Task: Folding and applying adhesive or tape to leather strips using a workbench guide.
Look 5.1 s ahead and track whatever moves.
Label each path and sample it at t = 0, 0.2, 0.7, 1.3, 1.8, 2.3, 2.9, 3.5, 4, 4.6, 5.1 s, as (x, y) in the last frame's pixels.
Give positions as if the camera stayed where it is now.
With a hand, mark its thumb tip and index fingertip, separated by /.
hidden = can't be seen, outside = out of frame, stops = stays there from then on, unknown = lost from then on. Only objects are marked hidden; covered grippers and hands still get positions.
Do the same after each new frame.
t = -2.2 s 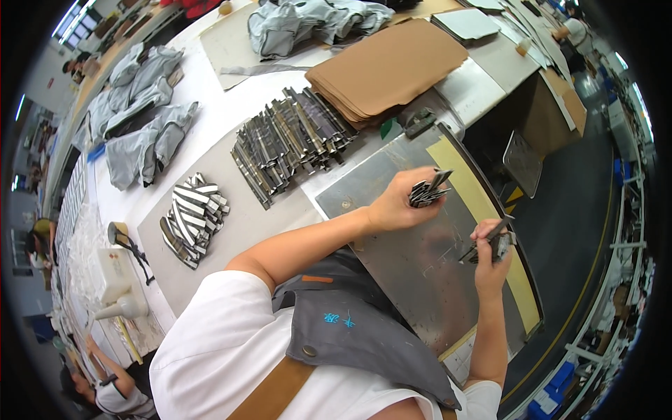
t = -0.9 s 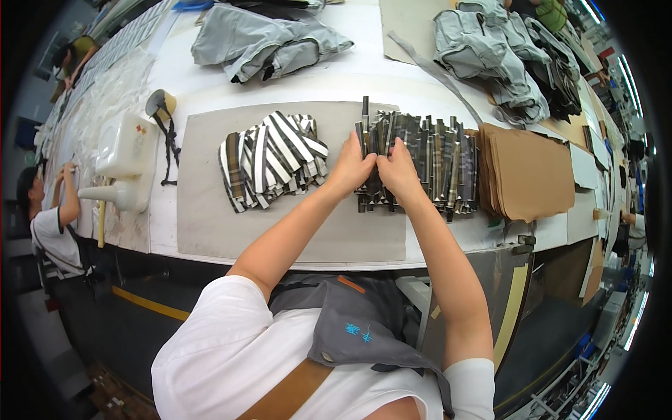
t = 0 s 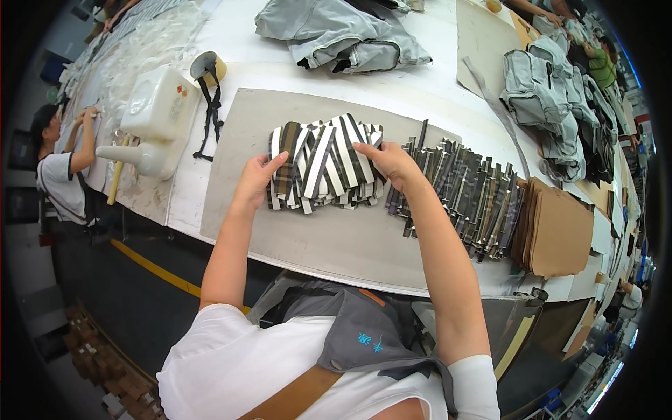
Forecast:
stack of white-backed plaid strips: (326, 164) (325, 159) (496, 197) (459, 346) (465, 356) (447, 364) stops
plaid strip with white backing: hidden hidden hidden (453, 335) (446, 349) (451, 363) (498, 374) (480, 369) (489, 373) stops
left hand: (285, 153)/(281, 152) (284, 155)/(284, 152) (418, 121)/(426, 119) (453, 324)/(482, 303) (475, 333)/(481, 327) (477, 339)/(483, 335) (465, 396)/(479, 399) (466, 376)/(476, 369) (481, 373)/(482, 366) (478, 371)/(491, 362) (478, 372)/(492, 362)
right hand: (353, 142)/(367, 149) (351, 151)/(361, 142) (553, 226)/(542, 185) (486, 361)/(489, 350) (481, 364)/(493, 360) (466, 344)/(473, 343) (497, 379)/(497, 364) (474, 378)/(482, 374) (472, 376)/(486, 372) (468, 379)/(480, 377) (467, 378)/(481, 377)

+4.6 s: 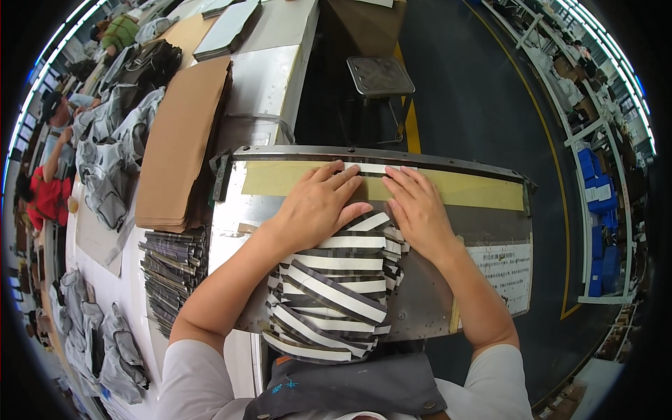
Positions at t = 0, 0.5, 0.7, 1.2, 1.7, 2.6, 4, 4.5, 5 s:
plaid strip with white backing: (374, 169) (374, 168) (374, 168) (375, 170) (380, 186) (377, 172) (365, 168) (460, 237) (460, 237)
left hand: (363, 207)/(355, 177) (364, 206)/(355, 176) (366, 207)/(356, 175) (367, 210)/(360, 179) (368, 213)/(363, 195) (370, 209)/(359, 197) (363, 212)/(359, 187) (371, 247)/(367, 241) (357, 197)/(352, 196)
right hand: (392, 203)/(389, 179) (391, 205)/(388, 178) (393, 205)/(390, 178) (393, 207)/(392, 184) (403, 221)/(389, 193) (392, 203)/(387, 178) (388, 202)/(378, 177) (384, 267)/(380, 246) (388, 237)/(386, 172)

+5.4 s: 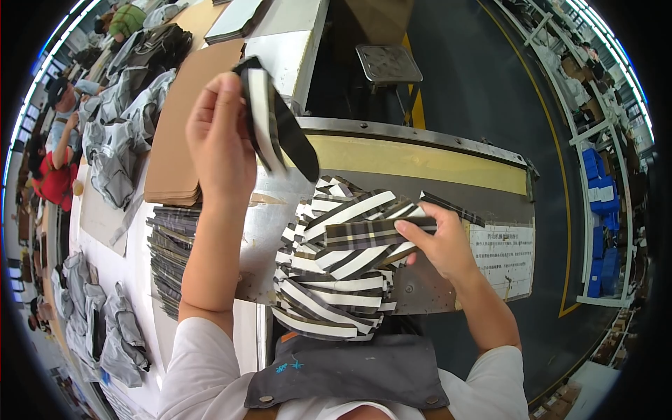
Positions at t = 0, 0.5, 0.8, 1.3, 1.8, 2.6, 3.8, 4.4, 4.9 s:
plaid strip with white backing: (271, 121) (342, 179) (357, 177) (378, 167) (381, 146) (381, 148) (383, 159) (381, 141) (380, 148)
left hand: (223, 77)/(237, 74) (336, 115)/(341, 117) (361, 134)/(357, 131) (376, 176)/(373, 159) (374, 182)/(367, 152) (378, 192)/(372, 157) (373, 184)/(364, 163) (377, 187)/(373, 154) (375, 192)/(370, 160)
right hand: (396, 222)/(394, 216) (362, 219)/(353, 199) (364, 205)/(363, 199) (395, 181)/(392, 168) (392, 179)/(389, 156) (391, 184)/(389, 159) (397, 189)/(398, 162) (396, 182)/(388, 155) (396, 185)/(386, 157)

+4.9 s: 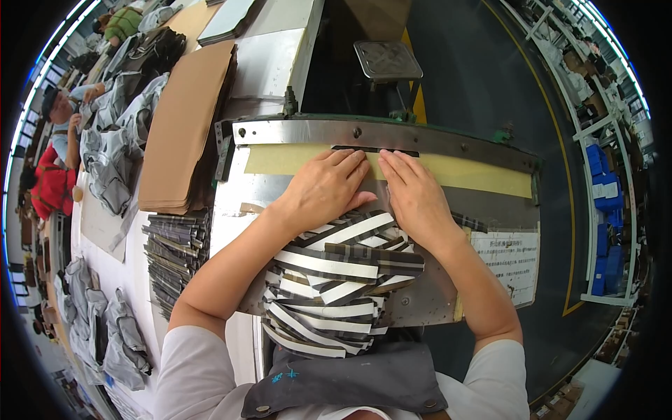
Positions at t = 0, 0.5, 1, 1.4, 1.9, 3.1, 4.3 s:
plaid strip with white backing: (375, 150) (396, 210) (454, 201) stops
plaid strip with white backing: hidden (361, 224) (363, 183) (378, 164) (374, 146) (390, 181) (372, 155)
left hand: (370, 197)/(365, 162) (354, 271)/(360, 242) (364, 200)/(361, 179) (356, 180)/(363, 159) (360, 183)/(364, 153) (364, 200)/(375, 185) (359, 191)/(357, 170)
right hand: (393, 188)/(382, 159) (414, 191)/(403, 175) (370, 195)/(372, 170) (411, 167)/(407, 146) (388, 184)/(382, 155) (401, 195)/(397, 172) (389, 187)/(383, 161)

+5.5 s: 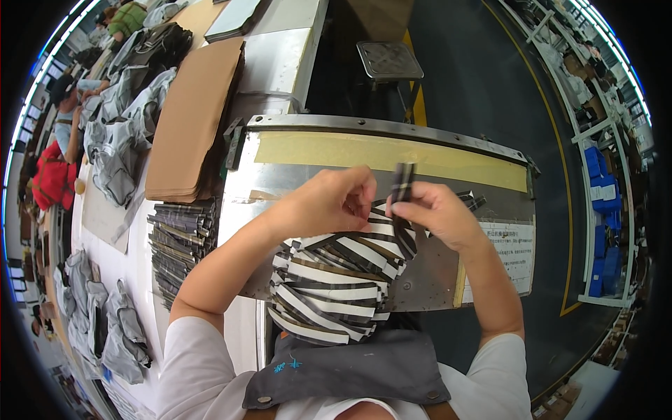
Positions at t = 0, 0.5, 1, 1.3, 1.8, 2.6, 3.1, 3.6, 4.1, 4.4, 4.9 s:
plaid strip with white backing: (402, 205) (380, 145) (377, 142) (375, 144) (375, 144) (369, 171) (374, 142) (376, 143) (386, 154) (455, 192) (455, 192)
left hand: (365, 224)/(366, 201) (371, 180)/(367, 157) (366, 178)/(363, 152) (359, 179)/(353, 159) (360, 176)/(361, 152) (364, 190)/(371, 174) (372, 185)/(372, 158) (372, 186)/(368, 156) (365, 227)/(372, 194) (356, 247)/(366, 219) (355, 251)/(374, 224)
right hand: (394, 205)/(387, 206) (385, 178)/(383, 151) (392, 181)/(391, 155) (390, 183)/(389, 156) (389, 184)/(389, 156) (397, 178)/(386, 153) (399, 173)/(396, 149) (397, 180)/(390, 155) (409, 178)/(397, 157) (384, 256)/(375, 224) (389, 257)/(389, 216)

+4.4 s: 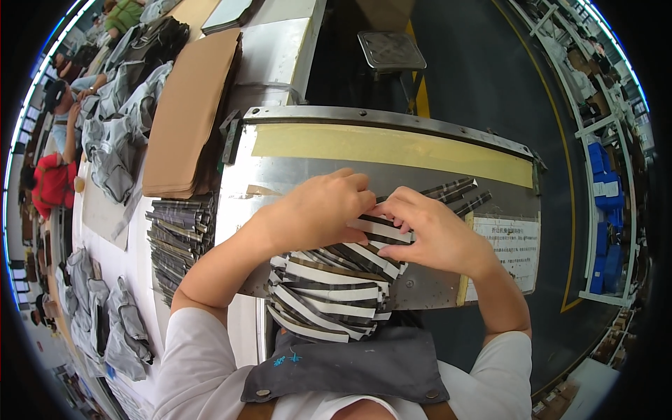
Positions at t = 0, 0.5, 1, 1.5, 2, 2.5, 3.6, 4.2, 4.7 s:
plaid strip with white backing: hidden (377, 205) (388, 230) (381, 149) (377, 132) (376, 134) (377, 130) (376, 135) (441, 191)
left hand: (357, 241)/(367, 212) (356, 245)/(376, 217) (380, 238)/(385, 214) (373, 158)/(376, 136) (373, 175)/(369, 143) (371, 179)/(369, 148) (378, 177)/(376, 146) (376, 178)/(375, 150) (366, 237)/(371, 231)
right hand: (386, 251)/(377, 217) (391, 252)/(391, 208) (391, 249)/(387, 206) (391, 160)/(393, 136) (393, 168)/(389, 148) (390, 170)/(387, 146) (393, 168)/(391, 140) (393, 168)/(385, 141) (386, 233)/(377, 220)

